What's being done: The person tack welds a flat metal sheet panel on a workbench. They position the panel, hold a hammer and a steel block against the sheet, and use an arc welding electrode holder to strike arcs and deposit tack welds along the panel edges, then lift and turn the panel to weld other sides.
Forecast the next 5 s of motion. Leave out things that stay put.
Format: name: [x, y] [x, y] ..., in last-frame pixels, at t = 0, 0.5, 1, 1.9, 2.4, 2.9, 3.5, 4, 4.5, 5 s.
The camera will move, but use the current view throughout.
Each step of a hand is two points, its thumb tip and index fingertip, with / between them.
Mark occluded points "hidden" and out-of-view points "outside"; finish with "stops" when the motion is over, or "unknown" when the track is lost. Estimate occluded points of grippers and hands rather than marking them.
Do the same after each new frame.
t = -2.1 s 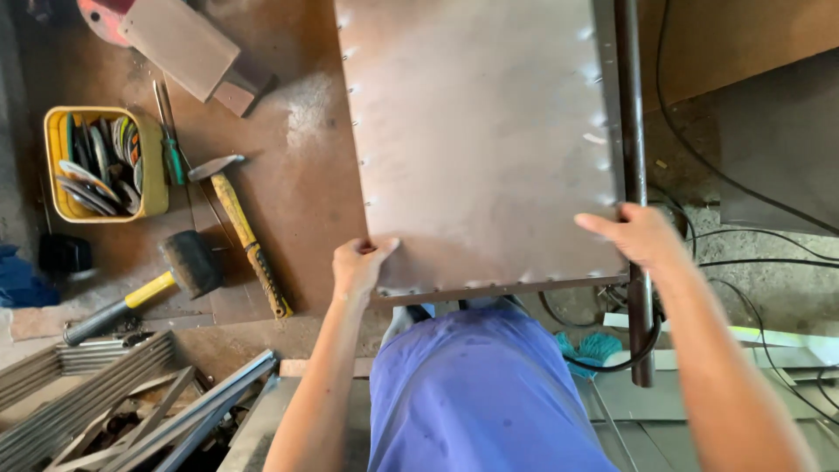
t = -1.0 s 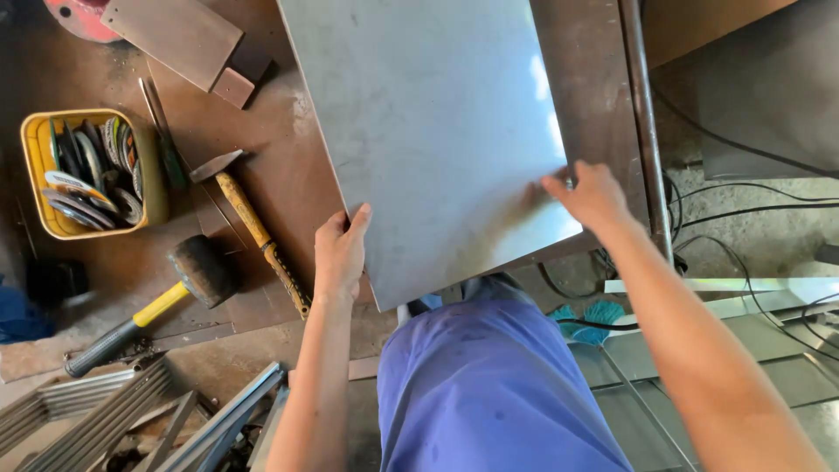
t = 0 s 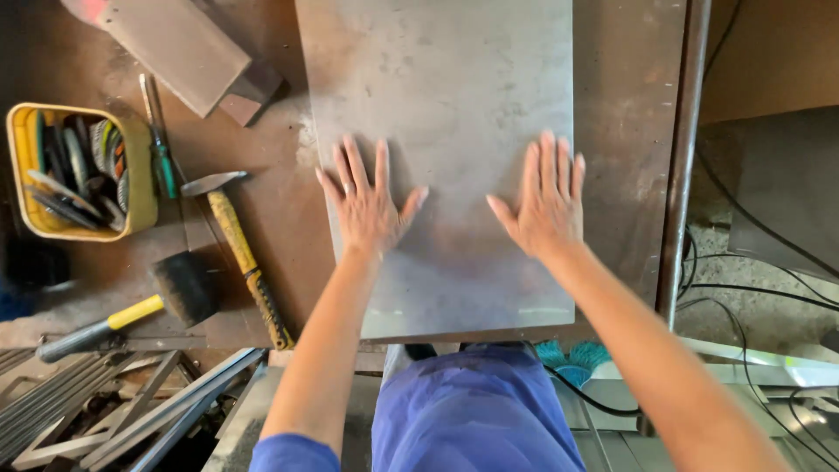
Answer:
black rubber mallet with yellow handle: [136, 312] [136, 312] [136, 312] [136, 312] [136, 312] [173, 348] [543, 224] [642, 88] outside [536, 5]
left hand: [423, 193]/[379, 142] [417, 86]/[365, 31] [357, 176]/[305, 169] [357, 152]/[308, 139] [173, 354]/[136, 330] [184, 358]/[163, 361] [473, 184]/[465, 157] [537, 67]/[494, 6] [542, 56]/outside [533, 59]/outside
right hand: [493, 199]/[539, 144] [450, 89]/[493, 20] [490, 153]/[538, 110] [497, 149]/[543, 119] [463, 224]/[501, 182] [442, 262]/[477, 222] [524, 273]/[535, 281] [605, 135]/[623, 159] [572, 45]/[595, 63] [540, 39]/[562, 50]

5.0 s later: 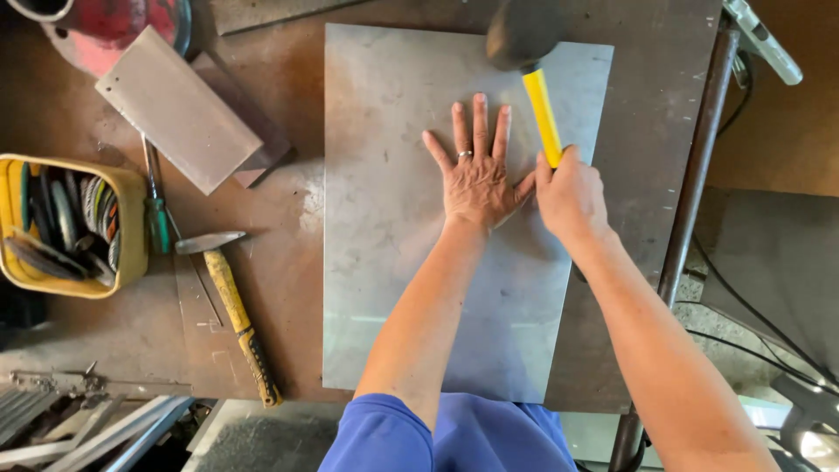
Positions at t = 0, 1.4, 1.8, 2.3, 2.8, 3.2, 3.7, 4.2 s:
black rubber mallet with yellow handle: [543, 118] [380, 54] [584, 263] [577, 454] outside [399, 459] [459, 363] [421, 197]
left hand: [536, 170]/[499, 102] [478, 159]/[448, 98] [493, 254]/[468, 200] [515, 287]/[496, 234] [425, 314]/[434, 263] [400, 310]/[411, 263] [447, 278]/[440, 227] [464, 283]/[457, 223]
right hand: [544, 151]/[564, 162] [415, 97]/[444, 103] [567, 289]/[587, 313] [559, 448]/[567, 468] [510, 467]/outside [415, 451]/[436, 465] [464, 362]/[482, 376] [433, 229]/[453, 232]

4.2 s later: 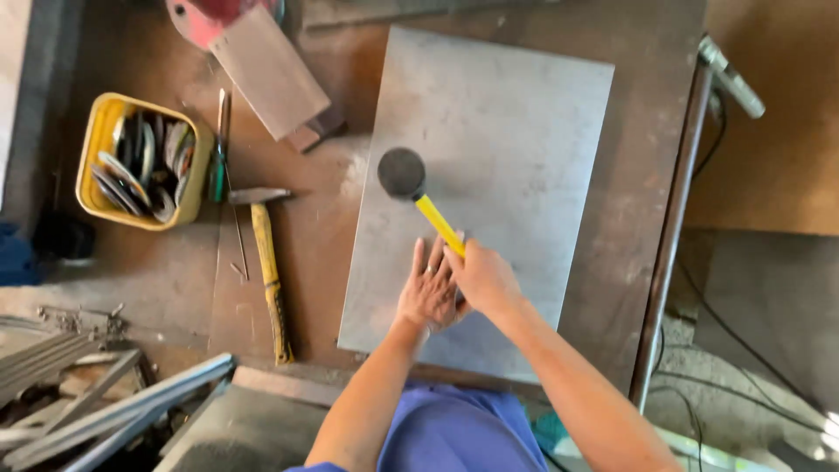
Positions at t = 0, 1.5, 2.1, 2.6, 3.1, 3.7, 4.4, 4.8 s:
rectangular sheet metal panel: [472, 210] [472, 210] [464, 200] [470, 200] [471, 208] [453, 196] [470, 177] [496, 243]
black rubber mallet with yellow handle: [440, 226] [148, 345] [255, 262] stops
left hand: [469, 307]/[465, 254] [206, 351]/[186, 348] [383, 269]/[361, 274] [378, 267]/[358, 266] [385, 270]/[359, 276] [448, 322]/[426, 332] [353, 224]/[334, 231] [460, 293]/[461, 296]
right hand: [446, 255]/[462, 261] [500, 356]/[509, 354] [528, 291]/[553, 300] [527, 289]/[553, 303] [515, 307]/[540, 318] [504, 302]/[505, 325] [478, 310]/[513, 313] [511, 288]/[513, 255]

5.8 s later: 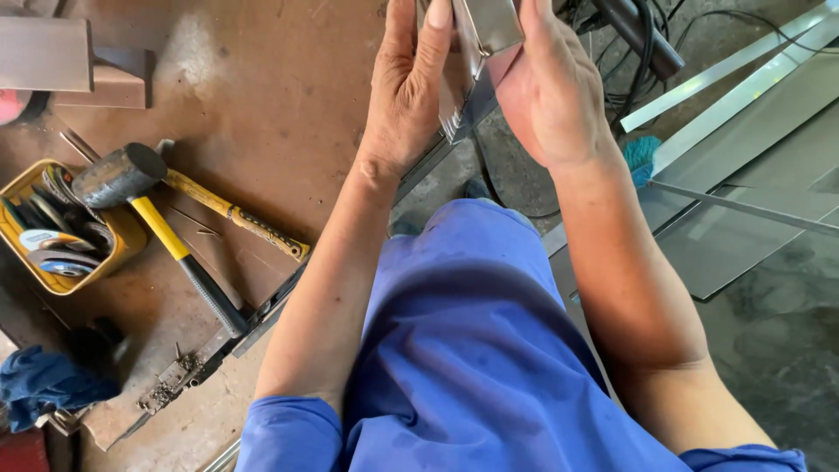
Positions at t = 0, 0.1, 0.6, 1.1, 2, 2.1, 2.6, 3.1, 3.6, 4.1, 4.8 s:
rectangular sheet metal panel: [475, 33] [480, 28] [531, 16] [494, 39] outside outside outside outside [559, 15] [435, 26] outside
steel hammer with worn yellow handle: [225, 207] [225, 207] [225, 207] [205, 229] [810, 47] [823, 21] outside outside outside outside outside
left hand: [438, 15]/outside [450, 23]/outside [520, 105]/[484, 24] [228, 214]/[192, 232] [617, 143]/[593, 118] [594, 70]/[590, 49] outside [584, 52]/outside [462, 71]/[449, 113] [352, 90]/[331, 150] outside
right hand: outside [547, 21]/outside [596, 86]/[585, 82] [603, 142]/[574, 106] [736, 57]/outside [727, 22]/outside outside outside outside outside/[626, 2] outside

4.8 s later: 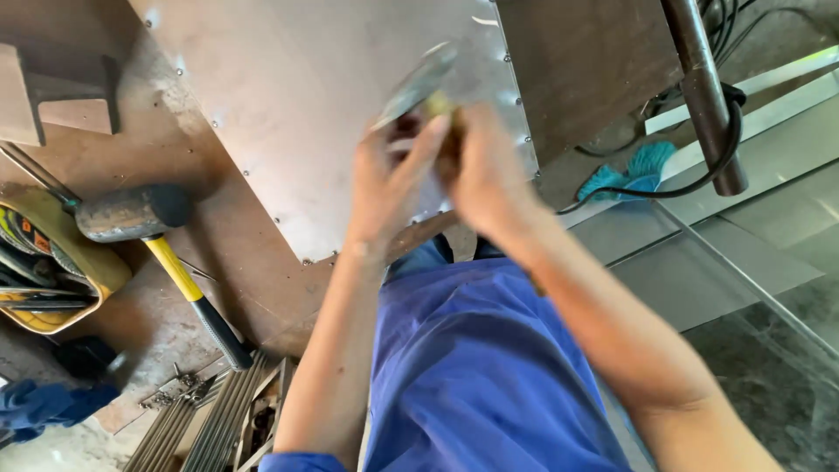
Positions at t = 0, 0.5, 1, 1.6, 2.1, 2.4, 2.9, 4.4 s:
steel hammer with worn yellow handle: [443, 138] [440, 88] [450, 60] [444, 81] [446, 74] stops
black welding electrode holder: hidden [756, 43] outside [623, 64] [600, 57] [599, 55] [601, 53] [598, 59]
left hand: [415, 128]/[397, 114] [485, 18]/[468, 23] [477, 6]/[458, 0] [470, 9]/[454, 9] [475, 11]/[456, 6] [477, 11]/[458, 6] [478, 12]/[459, 5] [479, 18]/[458, 9]
right hand: [450, 143]/[466, 119] [744, 12]/[762, 26] outside [631, 104]/[623, 102] [610, 94]/[607, 97] [608, 92]/[607, 91] [611, 87]/[610, 87] [606, 94]/[606, 94]

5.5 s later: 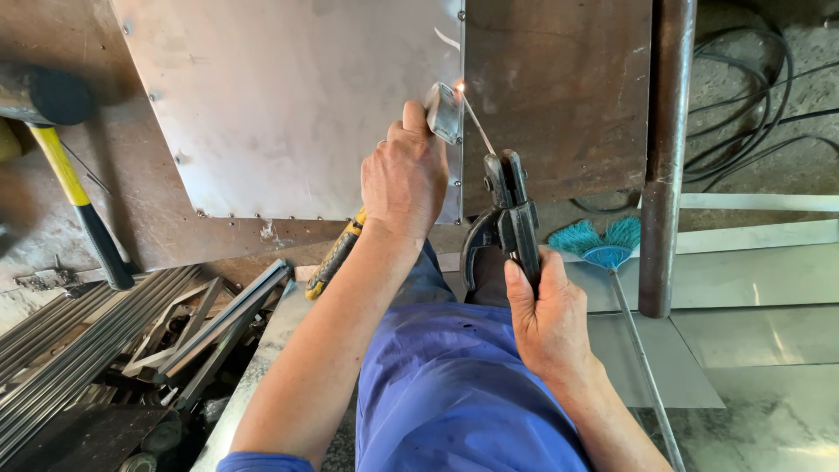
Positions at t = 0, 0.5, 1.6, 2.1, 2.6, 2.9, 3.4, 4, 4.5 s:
rectangular sheet metal panel: [291, 55] [291, 55] [291, 55] [291, 55] [310, 142] [296, 163] [409, 134] [354, 100] [354, 100]
steel hammer with worn yellow handle: [388, 181] [385, 180] [388, 183] [278, 222] [256, 300] [260, 332] [311, 295] [395, 234] [414, 211]
black welding electrode holder: [516, 228] [524, 230] [520, 230] [515, 233] [533, 289] [551, 286] [651, 269] [590, 267] [606, 246]
left hand: [438, 139]/[417, 129] [434, 138]/[415, 130] [432, 140]/[415, 133] [274, 164]/[268, 155] [248, 251]/[251, 240] [268, 283]/[270, 267] [327, 250]/[326, 240] [457, 211]/[448, 198] [469, 184]/[458, 174]
right hand: [511, 267]/[522, 256] [517, 273]/[522, 264] [516, 270]/[525, 257] [481, 263]/[490, 266] [490, 296]/[495, 292] [511, 293]/[519, 284] [601, 270]/[603, 271] [532, 266]/[534, 265] [555, 255]/[558, 261]

